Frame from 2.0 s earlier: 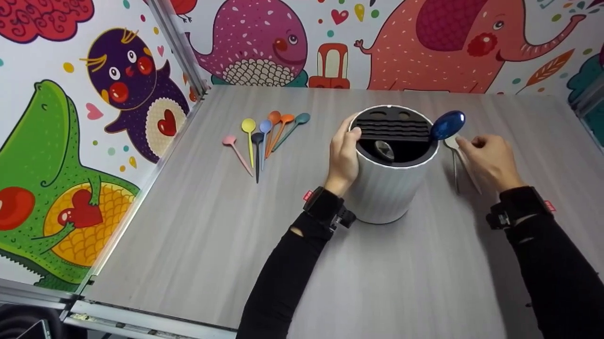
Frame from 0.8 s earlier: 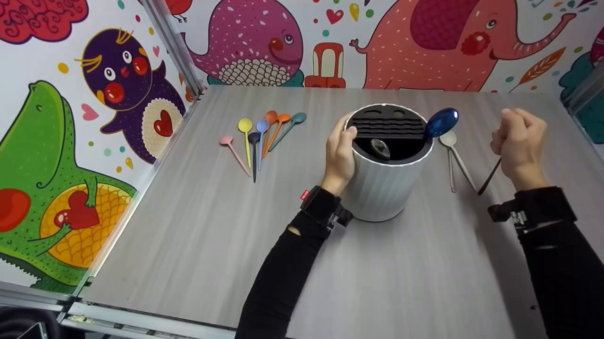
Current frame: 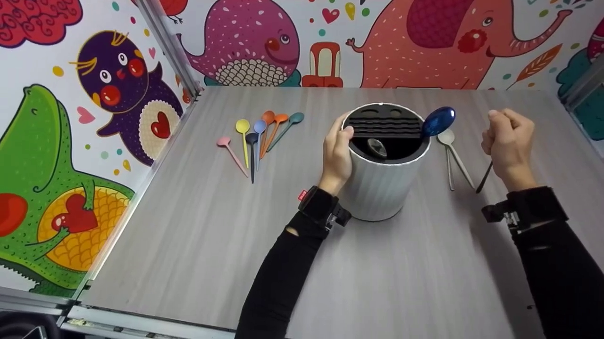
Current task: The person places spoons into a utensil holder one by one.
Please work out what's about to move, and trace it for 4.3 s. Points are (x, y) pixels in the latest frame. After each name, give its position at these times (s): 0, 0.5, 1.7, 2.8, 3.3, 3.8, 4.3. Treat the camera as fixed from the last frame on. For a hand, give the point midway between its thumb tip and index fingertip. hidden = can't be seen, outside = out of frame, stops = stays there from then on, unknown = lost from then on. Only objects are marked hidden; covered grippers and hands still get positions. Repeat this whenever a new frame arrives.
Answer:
black long-handled spoon: (491, 167) (487, 166) (495, 138) (432, 140) hidden hidden hidden
right hand: (495, 129) (499, 133) (562, 93) (467, 111) (430, 131) (416, 133) (409, 132)

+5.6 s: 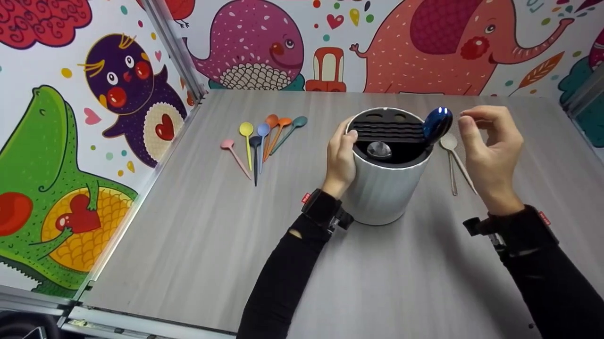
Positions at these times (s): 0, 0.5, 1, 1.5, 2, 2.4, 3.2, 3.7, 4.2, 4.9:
cream plastic spoon: (459, 163) (459, 163) (459, 163) (445, 154) (437, 148) (441, 150) (451, 147) (469, 136) (481, 145) (458, 190)
right hand: (462, 119) (467, 103) (460, 119) (449, 135) (438, 153) (449, 161) (453, 152) (454, 138) (465, 142) (473, 143)

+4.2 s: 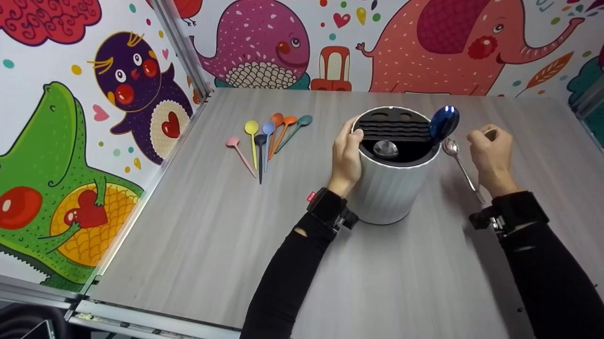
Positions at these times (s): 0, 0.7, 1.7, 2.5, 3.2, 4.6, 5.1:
cream plastic spoon: (491, 138) (471, 172) (482, 155) (477, 125) (437, 145) (435, 142) hidden
right hand: (472, 142) (480, 143) (528, 123) (530, 89) (461, 110) (409, 127) (396, 143)

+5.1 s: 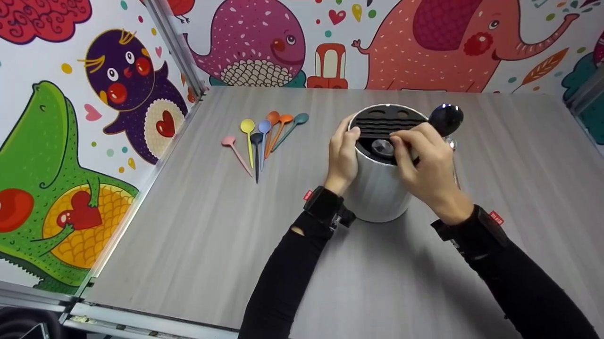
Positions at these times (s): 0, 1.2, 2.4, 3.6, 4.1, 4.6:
long silver metal spoon: (455, 168) (455, 168) (455, 168) (440, 148) (442, 153) (455, 143)
right hand: (393, 140) (484, 108) (444, 136) (439, 161) (433, 155) (449, 143)

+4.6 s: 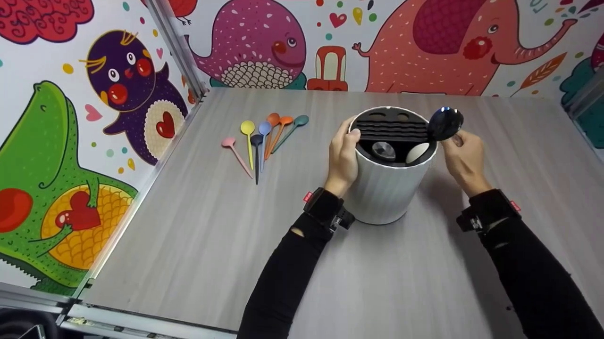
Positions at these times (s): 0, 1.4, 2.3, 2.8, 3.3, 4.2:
long silver metal spoon: (459, 143) (488, 165) (485, 165) (486, 162) (487, 158) (486, 122)
right hand: (449, 146) (501, 143) (489, 144) (500, 133) (509, 121) (550, 90)

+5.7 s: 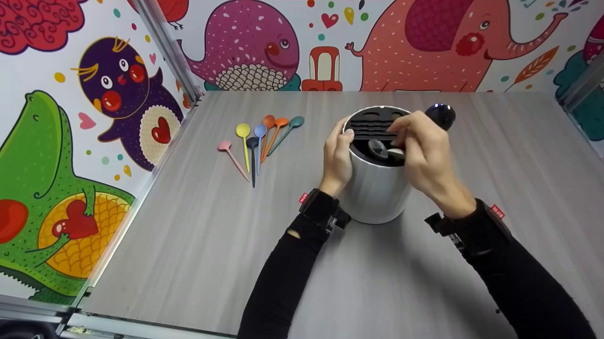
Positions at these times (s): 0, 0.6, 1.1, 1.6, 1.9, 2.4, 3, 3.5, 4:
left hand: (351, 128) (351, 128) (352, 129) (351, 128) (352, 128) (353, 128) (353, 128) (345, 127) (284, 118)
right hand: (403, 133) (442, 120) (442, 116) (412, 118) (410, 121) (413, 120) stops

